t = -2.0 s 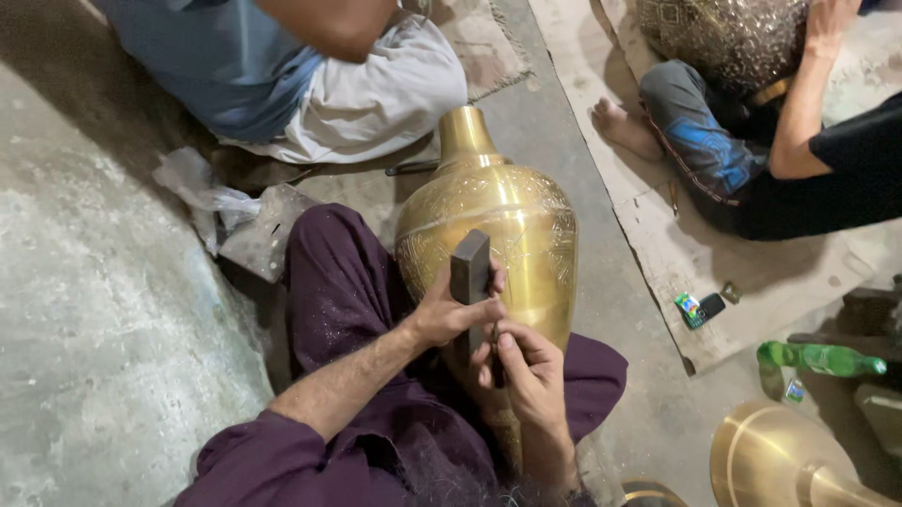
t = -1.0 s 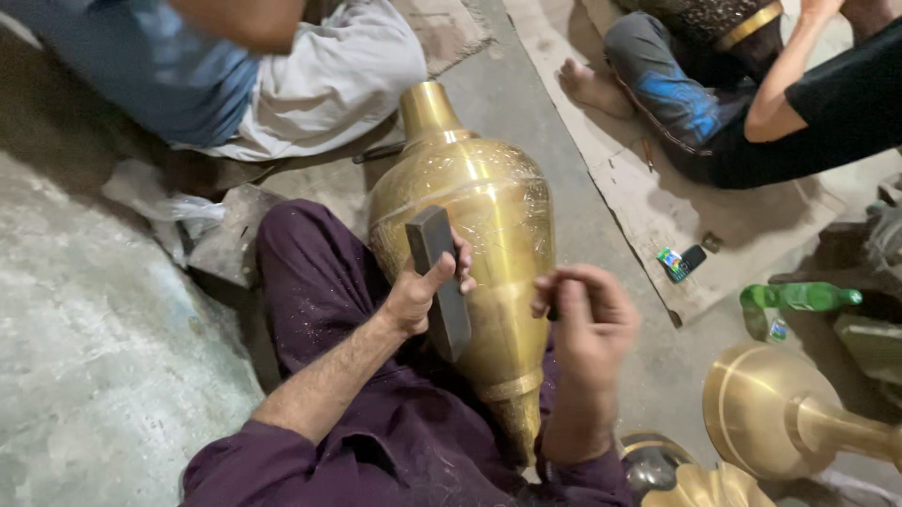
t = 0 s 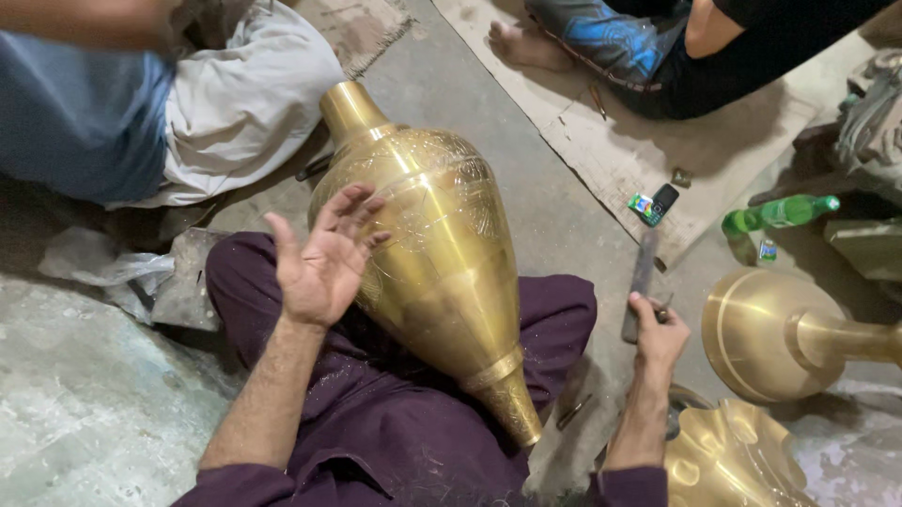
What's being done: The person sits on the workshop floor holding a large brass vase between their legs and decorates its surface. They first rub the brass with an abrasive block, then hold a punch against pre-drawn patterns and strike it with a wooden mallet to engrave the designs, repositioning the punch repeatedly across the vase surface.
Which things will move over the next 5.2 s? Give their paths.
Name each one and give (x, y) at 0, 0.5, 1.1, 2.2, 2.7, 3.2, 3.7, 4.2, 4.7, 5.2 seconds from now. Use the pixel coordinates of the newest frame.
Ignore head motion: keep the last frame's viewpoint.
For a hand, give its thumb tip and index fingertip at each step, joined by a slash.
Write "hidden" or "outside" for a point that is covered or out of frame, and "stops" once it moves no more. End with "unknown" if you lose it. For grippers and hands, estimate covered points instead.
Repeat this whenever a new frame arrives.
dark rectangular abrasive block: (640, 286) (651, 311) (653, 318) stops
black metal engraving punch: (661, 315) hidden hidden hidden hidden hidden (529, 380) (428, 301) (293, 245) (308, 243)
left hand: (264, 222)/(359, 190) (324, 218)/(347, 235) (357, 248)/(359, 254) (300, 263)/(300, 252) (267, 234)/(299, 233) (364, 292)/(436, 267) (445, 363)/(482, 337) (423, 316)/(438, 268) (306, 244)/(306, 225) (308, 247)/(307, 223)
right hand: (633, 287)/(641, 291) (645, 292)/(675, 310) (647, 322)/(642, 331) (543, 385)/(553, 377) (598, 367)/(605, 345) (345, 338)/(314, 318) (505, 362)/(502, 351) (593, 355)/(616, 346) (515, 420)/(541, 401) (582, 399)/(602, 385)

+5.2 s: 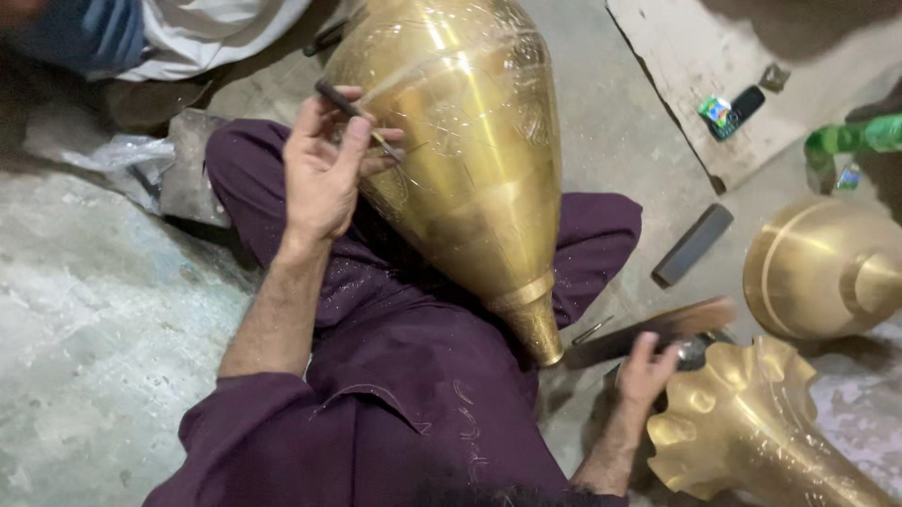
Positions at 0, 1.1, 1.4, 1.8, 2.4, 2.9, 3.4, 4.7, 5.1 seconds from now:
black metal engraving punch: (358, 118) (476, 111) (606, 202) (644, 228) (577, 164) (460, 133) (480, 132) (529, 127) (539, 129)
wooden mallet stick: (648, 334) (590, 167) (595, 176) (604, 191) (625, 226) (672, 178) (673, 180) (749, 76) (743, 77)
left hand: (359, 123)/(356, 92) (486, 131)/(499, 122) (611, 221)/(631, 193) (659, 243)/(668, 241) (588, 185)/(592, 174) (455, 127)/(452, 117) (495, 138)/(471, 117) (546, 135)/(522, 110) (552, 135)/(530, 118)
right hand: (641, 319)/(663, 307) (569, 185)/(601, 162) (665, 184)/(651, 128) (804, 103)/(771, 76) (661, 116)/(687, 98) (623, 165)/(639, 128) (636, 177)/(633, 166) (721, 55)/(676, 53) (741, 46)/(684, 43)

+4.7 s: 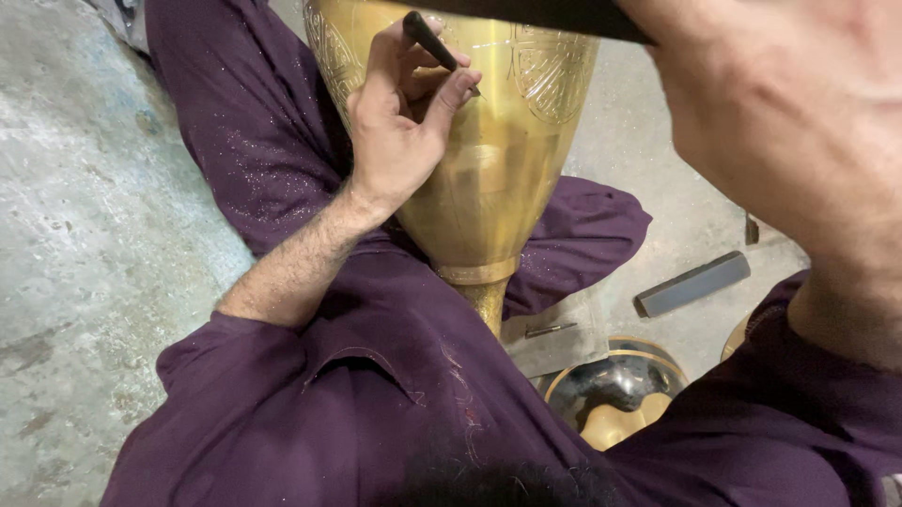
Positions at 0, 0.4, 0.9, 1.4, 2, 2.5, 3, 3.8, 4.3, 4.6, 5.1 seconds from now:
black metal engraving punch: (441, 54) (455, 62) (445, 53) (448, 59) (451, 60) (452, 62) (473, 70) (502, 47) (522, 48) (535, 44) (551, 64)
wooden mallet stick: (578, 14) (546, 3) outside (511, 14) (542, 15) (516, 53) (524, 53) (687, 41) (695, 35) (764, 44) (760, 108)
left hand: (465, 75)/(432, 24) (474, 78)/(443, 41) (469, 79)/(433, 25) (469, 81)/(432, 42) (472, 87)/(438, 41) (473, 87)/(440, 49) (483, 84)/(458, 33) (503, 79)/(494, 19) (513, 77)/(515, 26) (516, 77)/(537, 20) (526, 96)/(560, 33)
right hand: (688, 13)/outside outside (684, 35)/outside (660, 25)/outside (684, 45)/outside (671, 29)/outside (688, 45)/(625, 7) (720, 84)/(709, 28) (723, 103)/(735, 35) (730, 105)/(768, 24) (691, 139)/(777, 53)

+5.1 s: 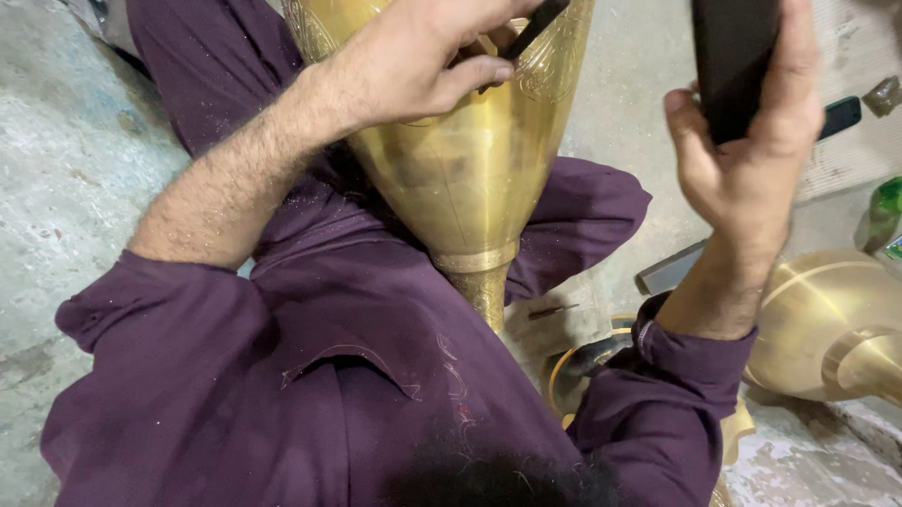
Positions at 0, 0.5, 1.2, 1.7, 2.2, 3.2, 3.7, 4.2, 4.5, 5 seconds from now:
black metal engraving punch: (528, 35) (528, 57) (522, 89) (523, 107) (523, 112) (527, 130) (517, 129) (504, 137) (492, 139) (486, 136)
wooden mallet stick: (736, 63) (740, 88) (660, 85) (700, 101) (697, 106) (753, 117) (748, 138) (702, 161) (679, 190) (649, 200)
left hand: (504, 71)/(535, 2) (502, 88)/(541, 31) (499, 115)/(544, 61) (498, 134)/(543, 86) (499, 142)/(547, 92) (503, 156)/(552, 114) (494, 156)/(541, 115) (485, 160)/(532, 120) (486, 161)/(533, 120) (471, 157)/(524, 112)
right hand: (677, 108)/(762, 10) (664, 137)/(774, 55) (651, 132)/(722, 80) (664, 145)/(727, 108) (671, 138)/(740, 77) (659, 135)/(726, 87) (661, 153)/(738, 101) (639, 178)/(740, 146) (617, 197)/(690, 160) (602, 198)/(697, 170)

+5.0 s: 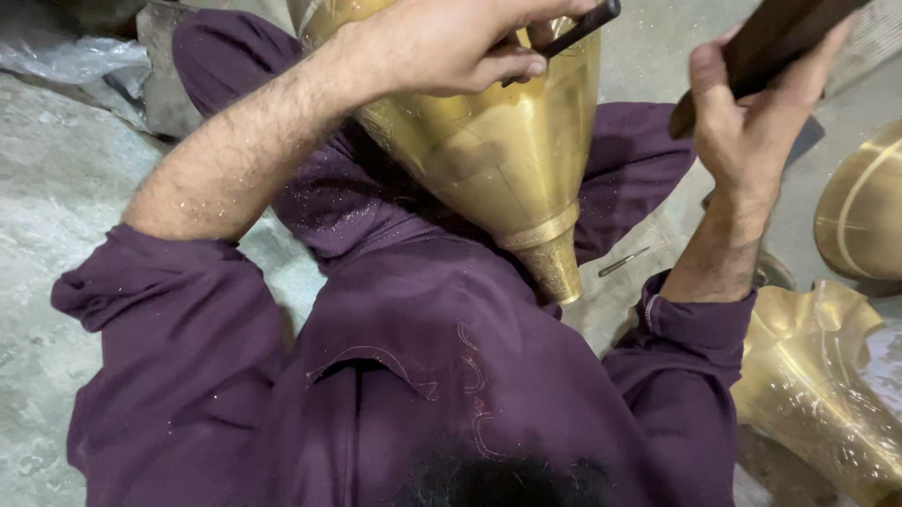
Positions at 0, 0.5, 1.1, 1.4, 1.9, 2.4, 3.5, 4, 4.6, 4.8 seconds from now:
black metal engraving punch: (567, 38) (559, 50) (552, 64) (549, 69) (540, 81) (535, 91) (518, 114) (523, 122) (532, 163) (549, 66)
wooden mallet stick: (768, 49) (741, 52) (756, 67) (759, 57) (695, 84) (643, 85) (633, 127) (630, 130) (597, 177) (684, 162)
left hand: (553, 70)/outside (531, 77)/(568, 23) (526, 92)/(573, 41) (526, 96)/(572, 51) (513, 105)/(559, 63) (506, 112)/(555, 76) (477, 117)/(543, 96) (492, 143)/(552, 111) (498, 159)/(553, 164) (506, 97)/(538, 66)
right hand: (701, 73)/outside (689, 101)/(779, 24) (684, 95)/(740, 55) (667, 93)/(741, 29) (653, 100)/(707, 45) (652, 107)/(674, 45) (648, 137)/(675, 93) (633, 136)/(667, 101) (598, 173)/(631, 154) (614, 162)/(702, 140)

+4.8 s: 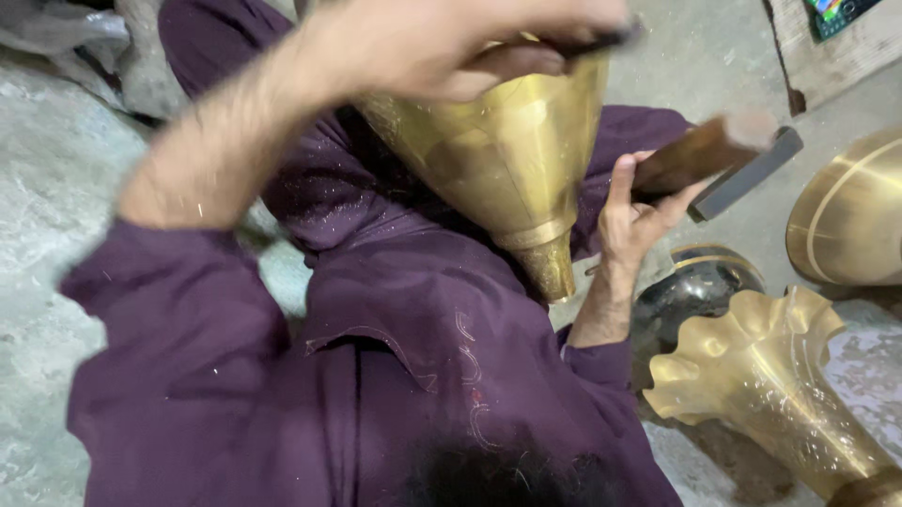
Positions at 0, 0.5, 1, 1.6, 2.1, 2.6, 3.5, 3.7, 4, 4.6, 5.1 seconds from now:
black metal engraving punch: (589, 42) (459, 70) hidden hidden (451, 81) (417, 62) outside outside outside outside outside
wooden mallet stick: (698, 155) (654, 42) (591, 12) (574, 1) outside (702, 20) (677, 102) (716, 83) (782, 25) outside outside
left hand: (542, 72)/(576, 42) (474, 92)/(452, 46) (477, 102)/(459, 50) (471, 100)/(462, 64) (471, 100)/(448, 65) (447, 76)/(417, 50) outside outside outside outside outside
right hand: (629, 151)/(718, 134) (695, 91)/(697, 15) (732, 14)/outside (712, 0)/outside outside (683, 9)/outside (616, 160)/(637, 147) (640, 149)/(661, 135) (699, 111)/(718, 101) (767, 16)/outside outside

